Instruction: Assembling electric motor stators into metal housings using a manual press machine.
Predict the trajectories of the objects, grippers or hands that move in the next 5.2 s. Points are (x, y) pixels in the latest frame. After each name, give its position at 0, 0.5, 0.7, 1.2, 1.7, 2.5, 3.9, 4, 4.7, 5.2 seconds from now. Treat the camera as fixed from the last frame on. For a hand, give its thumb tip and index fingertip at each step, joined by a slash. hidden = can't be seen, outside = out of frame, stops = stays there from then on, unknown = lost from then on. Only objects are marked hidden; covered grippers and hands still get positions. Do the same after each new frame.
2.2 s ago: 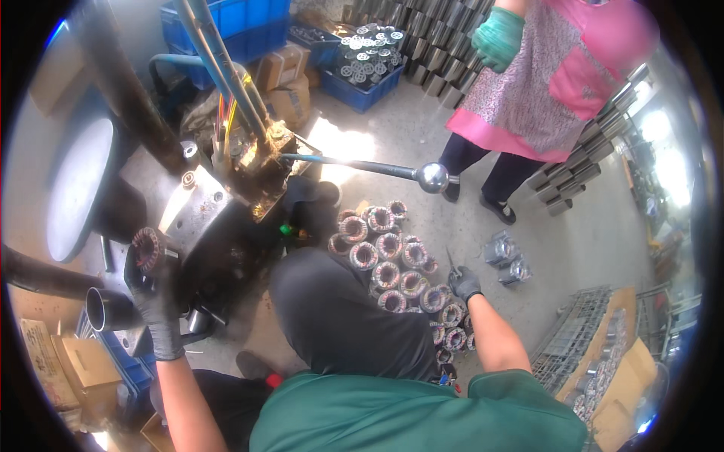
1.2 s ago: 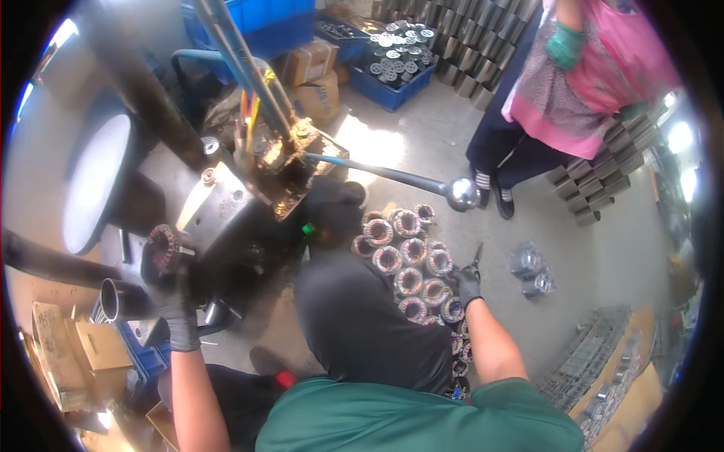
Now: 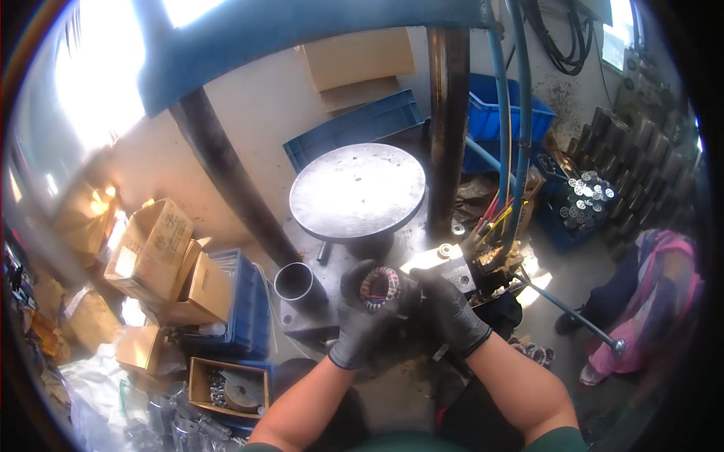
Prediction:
wound motor stator: (381, 289) (399, 293) (405, 295) (398, 295) (408, 281) (434, 267) (411, 276) (410, 276) (415, 270) (435, 278)
aluminium motor housing: hidden hidden hidden hidden hidden (189, 433) (372, 311) (371, 309) (365, 297) (349, 283)
left hand: (398, 295)/(369, 262) (416, 315)/(376, 267) (425, 320)/(383, 268) (419, 309)/(388, 266) (422, 297)/(407, 266) (215, 411)/(199, 401) (338, 297)/(337, 282) (339, 293)/(339, 278) (356, 304)/(329, 269) (356, 312)/(359, 292)
right hand: (422, 269)/(404, 279) (421, 290)/(421, 261) (428, 289)/(427, 255) (424, 284)/(427, 267) (411, 290)/(416, 268) (436, 253)/(429, 237) (414, 285)/(414, 268) (412, 285)/(412, 268) (404, 280)/(407, 248) (425, 297)/(426, 256)

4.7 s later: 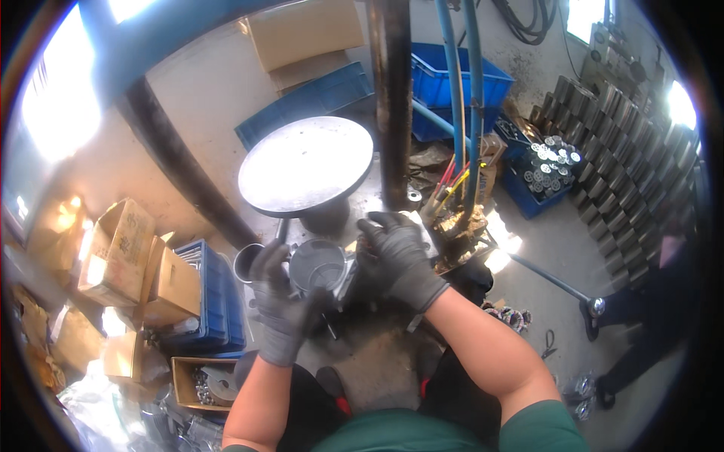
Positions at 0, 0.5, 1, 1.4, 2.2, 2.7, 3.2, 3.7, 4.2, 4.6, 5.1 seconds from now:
wound motor stator: (371, 242) (395, 248) (420, 243) (427, 214) (397, 225) (397, 230) (393, 233) (384, 258) (312, 162) (268, 98) (284, 92)
aluminium motor housing: (318, 272) (303, 260) (328, 253) (378, 248) (388, 248) (384, 251) (369, 255) (358, 270) (302, 170) (283, 135) (292, 135)
left hand: (313, 281)/(283, 249) (315, 290)/(315, 268) (349, 280)/(285, 234) (389, 271)/(338, 223) (406, 270)/(356, 224) (402, 268)/(353, 218) (397, 269)/(358, 221) (394, 286)/(351, 244) (333, 214)/(252, 173) (284, 109)/(248, 115) (261, 185)/(211, 163)
right hand: (361, 253)/(361, 220) (386, 269)/(383, 227) (413, 230)/(418, 220) (424, 199)/(428, 174) (384, 237)/(376, 206) (395, 244)/(382, 201) (377, 233)/(383, 204) (373, 260)/(375, 230) (422, 249)/(421, 207) (368, 260)/(377, 225) (387, 265)/(391, 231)

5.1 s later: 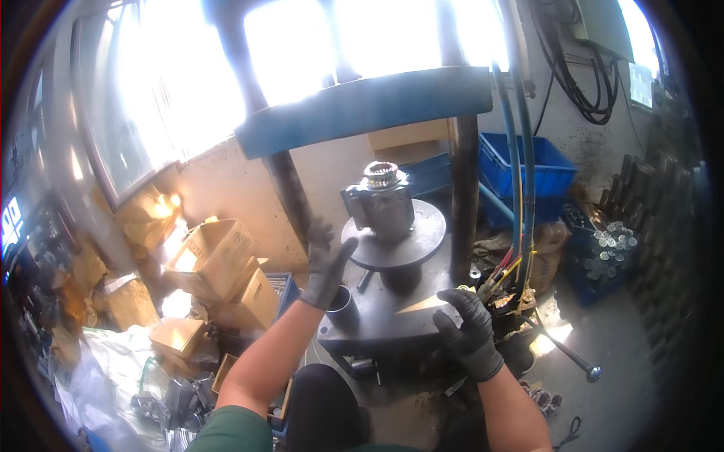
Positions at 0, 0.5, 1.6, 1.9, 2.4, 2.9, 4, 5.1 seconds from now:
steel pressing sleeve: (342, 307) (341, 307) (373, 159) (379, 160) (374, 160) (373, 158) (380, 159) (380, 171)
press lever with ball knob: (562, 348) (554, 344) (545, 335) (543, 335) (551, 340) (551, 341) (549, 358) (550, 357)
left hand: (355, 242)/(318, 216) (315, 291)/(331, 288) (371, 147)/(382, 147) (363, 150)/(386, 156) (395, 174)/(368, 166) (391, 174)/(370, 166) (401, 177)/(371, 173) (394, 192)/(350, 184)
right hand: (436, 319)/(444, 294) (568, 360)/(569, 350) (548, 363)/(557, 342) (551, 366)/(560, 352) (548, 384)/(553, 365) (550, 384)/(560, 371) (548, 406)/(562, 411) (562, 412)/(561, 408)

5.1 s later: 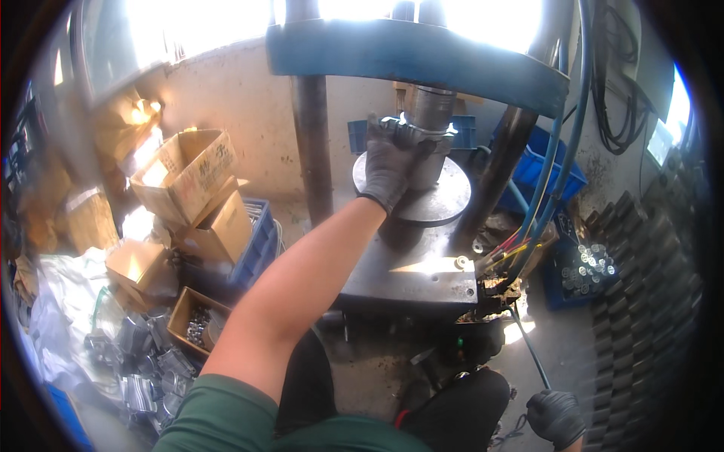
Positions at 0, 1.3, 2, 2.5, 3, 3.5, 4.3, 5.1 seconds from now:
left hand: (432, 143)/(381, 119) (437, 146)/(399, 129) (432, 152)/(389, 116) (433, 150)/(393, 121) (435, 157)/(397, 129) stops
right hand: (533, 411)/(531, 407) (538, 400)/(536, 392) (532, 411)/(534, 411) (538, 406)/(536, 402) (542, 403)/(537, 397) (536, 410)/(536, 408) (542, 406)/(536, 399) (541, 404)/(535, 398)

